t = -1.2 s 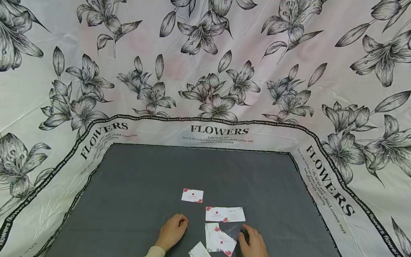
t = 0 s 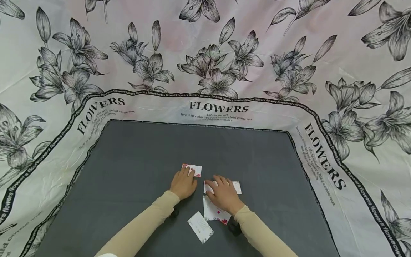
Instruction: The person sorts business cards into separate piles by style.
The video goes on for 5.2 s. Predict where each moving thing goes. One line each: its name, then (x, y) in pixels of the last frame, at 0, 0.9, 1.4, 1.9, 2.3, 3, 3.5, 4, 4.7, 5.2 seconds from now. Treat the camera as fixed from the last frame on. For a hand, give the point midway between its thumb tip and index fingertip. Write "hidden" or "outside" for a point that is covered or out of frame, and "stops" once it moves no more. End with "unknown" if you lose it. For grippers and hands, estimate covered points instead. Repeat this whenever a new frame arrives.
white card with red flowers: (192, 171) (210, 194) (240, 188) (253, 189) (252, 189) (252, 193) (249, 198) (249, 198) (249, 197) (255, 198)
white card with red flowers: (211, 188) (217, 169) (225, 167) stops
white card with red flowers: (222, 216) (222, 216) (224, 214) (205, 179) (206, 176) (214, 172) (214, 172) (214, 172) (216, 170) (227, 213)
white card with green leaves: (236, 188) (231, 187) (229, 187) (228, 187) (216, 206) hidden hidden hidden (243, 205) (249, 206)
white card with green leaves: (210, 208) (211, 205) (212, 204) (210, 198) (208, 196) (207, 189) (223, 184) (218, 183) (229, 195) (229, 195)
white card with green leaves: (200, 227) (200, 227) (200, 227) (200, 227) (200, 227) (200, 227) (200, 227) (207, 242) (199, 233) (195, 226)
translucent plastic card: (229, 204) (229, 204) (229, 204) (225, 207) (232, 187) (227, 212) (214, 230) (214, 226) (215, 225) (212, 235)
left hand: (199, 173) (212, 203) (222, 222) (208, 192) (211, 188) (212, 199) (225, 198) (214, 220) (213, 178) (231, 228)
right hand: (211, 183) (217, 177) (246, 174) (232, 188) (217, 210) (238, 204) (226, 208) (220, 187) (245, 215) (230, 174)

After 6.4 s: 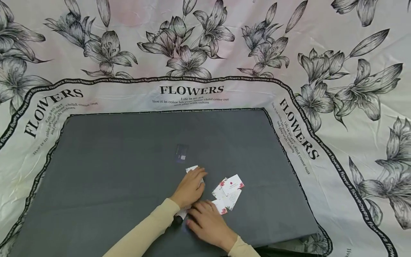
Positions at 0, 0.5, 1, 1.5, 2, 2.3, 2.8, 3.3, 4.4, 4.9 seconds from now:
white card with red flowers: (232, 183) (253, 181) (258, 182) stops
white card with red flowers: (221, 189) (184, 201) (180, 194) (167, 199) (173, 184) (178, 172) (176, 177) (176, 177) (176, 177) (182, 196)
white card with red flowers: (220, 206) (204, 207) (187, 202) (207, 181) (207, 181) (205, 182) (202, 188) (207, 187) (207, 187) (177, 218)
white card with green leaves: (232, 198) (232, 198) (232, 198) (232, 198) (232, 198) (232, 198) (232, 198) (229, 193) (187, 173) (187, 173)
white card with green leaves: (209, 183) (209, 183) (202, 200) (191, 202) (182, 205) (158, 200) (165, 205) (185, 195) hidden (206, 208)
white card with green leaves: (193, 171) (194, 173) (194, 173) (194, 173) (194, 173) (194, 173) (203, 166) (204, 160) stops
translucent plastic card: (181, 153) (181, 153) (181, 153) (181, 153) (181, 153) (181, 153) (181, 153) (181, 153) (177, 152) (177, 175)
translucent plastic card: hidden hidden (175, 212) (193, 185) (192, 187) (191, 188) (188, 209) (193, 214) hidden (204, 199)
translucent plastic card: hidden (222, 188) (222, 188) (222, 188) (197, 201) (194, 205) stops
left hand: (208, 178) (205, 220) (185, 217) (198, 192) (184, 198) (191, 186) (196, 225) (196, 214) (184, 166) (183, 192)
right hand: (194, 211) (249, 184) (205, 206) (198, 204) (200, 212) (198, 196) (207, 173) (230, 195) (188, 210) (210, 203)

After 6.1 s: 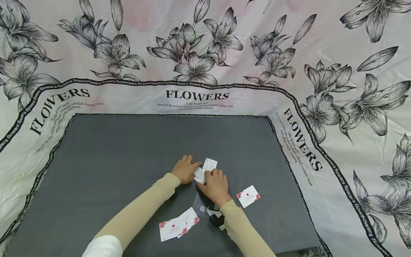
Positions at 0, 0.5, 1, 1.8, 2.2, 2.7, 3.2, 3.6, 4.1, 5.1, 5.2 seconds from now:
white card with green leaves: (200, 175) (199, 175) (183, 176) (172, 168) (172, 168) (173, 169) stops
left hand: (201, 168) (198, 169) (186, 168) (170, 162) (170, 162) (170, 162) (177, 160) (205, 176) (207, 168) stops
right hand: (206, 178) (206, 178) (200, 173) (188, 162) (188, 162) (189, 162) (211, 157) (213, 161) (214, 161) (219, 169) (220, 170)

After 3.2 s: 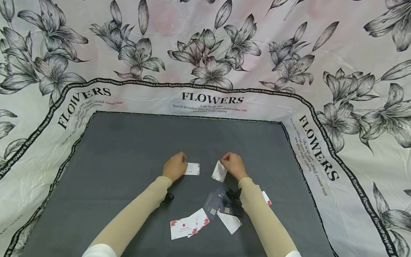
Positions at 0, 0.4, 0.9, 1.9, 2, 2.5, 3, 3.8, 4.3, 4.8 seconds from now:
white card with green leaves: (220, 171) (221, 171) (223, 171) (224, 175) (224, 176) (222, 170) (205, 161) (188, 166) stops
left hand: (191, 160) (218, 178) (219, 170) (220, 173) (220, 172) (217, 166) (199, 158) (182, 163) stops
right hand: (224, 160) (226, 163) (226, 164) (231, 172) (232, 173) (229, 166) (216, 158) (201, 163) stops

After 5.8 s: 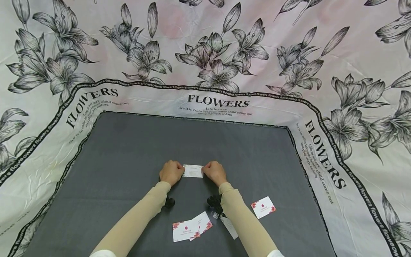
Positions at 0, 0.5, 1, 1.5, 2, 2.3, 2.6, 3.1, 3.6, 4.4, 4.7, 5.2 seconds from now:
white card with green leaves: (229, 228) (229, 228) (229, 228) (235, 225) (235, 224) (237, 230) (237, 235) (222, 198) (197, 181) (193, 168) stops
left hand: (187, 169) (186, 167) (214, 198) (235, 218) (238, 216) (238, 222) (236, 227) (216, 198) (192, 179) (187, 168) stops
right hand: (207, 169) (215, 168) (246, 191) (244, 226) (243, 228) (246, 234) (251, 229) (236, 193) (210, 181) (206, 167) stops

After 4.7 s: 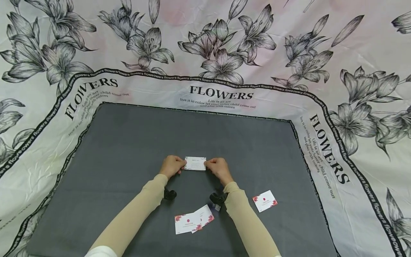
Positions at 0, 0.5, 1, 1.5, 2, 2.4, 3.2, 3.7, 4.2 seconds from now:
white card with red flowers: (204, 216) (204, 216) (204, 216) (204, 216) (204, 216) (199, 219) (198, 222) (202, 222) (202, 222)
white card with red flowers: (187, 223) (187, 223) (187, 223) (187, 223) (187, 223) (189, 223) (189, 224) (192, 218) (218, 174)
left hand: (189, 163) (189, 163) (189, 163) (188, 163) (189, 176) (188, 213) (185, 224) (187, 219) (209, 176)
right hand: (209, 164) (208, 165) (208, 165) (209, 166) (206, 177) (196, 214) (198, 219) (206, 213) (228, 176)

